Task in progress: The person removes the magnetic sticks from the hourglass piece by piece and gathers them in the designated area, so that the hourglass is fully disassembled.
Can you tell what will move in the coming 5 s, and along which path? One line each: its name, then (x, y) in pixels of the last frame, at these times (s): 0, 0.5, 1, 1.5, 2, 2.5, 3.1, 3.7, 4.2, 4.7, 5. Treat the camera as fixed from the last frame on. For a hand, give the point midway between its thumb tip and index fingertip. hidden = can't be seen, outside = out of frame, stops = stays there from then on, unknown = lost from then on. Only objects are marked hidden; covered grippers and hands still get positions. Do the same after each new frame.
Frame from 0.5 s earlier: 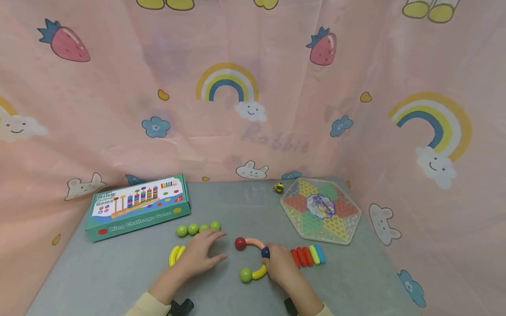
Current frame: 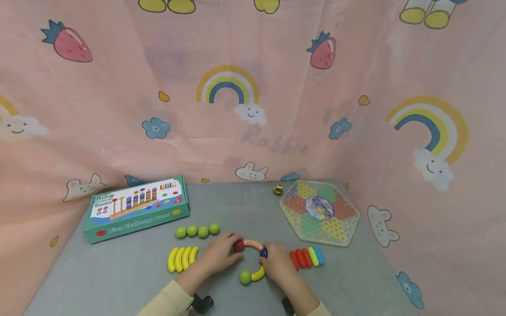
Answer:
red magnetic ball: (239, 246) (238, 246) (230, 225) (227, 228) stops
pink curved magnetic stick: (253, 243) (253, 245) (251, 246) (251, 246) (248, 247) (248, 254) (234, 254) (219, 254) (198, 257) stops
dark blue magnetic ball: (264, 253) (264, 253) (263, 253) (263, 253) (260, 252) (258, 254) (258, 253) (255, 252) (254, 252) (246, 257) (243, 257)
yellow curved magnetic stick: (260, 273) (260, 274) (261, 275) (261, 274) (260, 272) (263, 274) (261, 274) (261, 265) (261, 264) (258, 260) (256, 259)
green magnetic ball: (245, 277) (247, 278) (247, 279) (247, 279) (248, 282) (254, 287) (252, 286) (253, 286) (254, 285) (265, 283) (265, 281)
left hand: (251, 247) (250, 246) (241, 224) (238, 226) (254, 248) (255, 256) (254, 255) (235, 254) (216, 257) (240, 252) (254, 255)
right hand: (267, 253) (267, 253) (267, 254) (267, 254) (265, 251) (262, 252) (265, 252) (266, 265) (266, 264) (264, 262) (263, 260)

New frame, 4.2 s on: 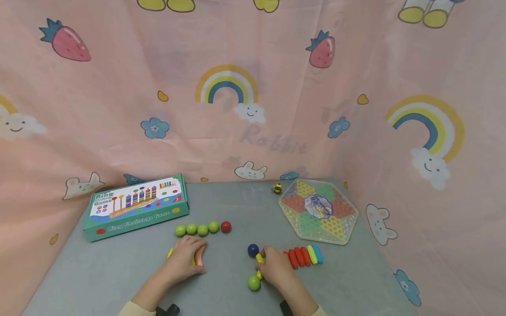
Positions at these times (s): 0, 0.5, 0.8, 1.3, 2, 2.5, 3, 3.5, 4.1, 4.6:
dark blue magnetic ball: (253, 250) (245, 255) (243, 256) (241, 255) (236, 222) stops
yellow curved magnetic stick: (260, 262) (257, 259) (256, 257) (255, 257) (254, 257) (255, 258) (255, 262) (247, 259) (239, 260) (230, 256)
green magnetic ball: (254, 283) (264, 281) (264, 279) (265, 277) (265, 277) (264, 278) (262, 268) (260, 258) stops
left hand: (215, 255) (240, 250) (253, 254) (253, 255) (247, 222) (246, 223) (258, 238) (253, 259) (255, 257) (243, 256)

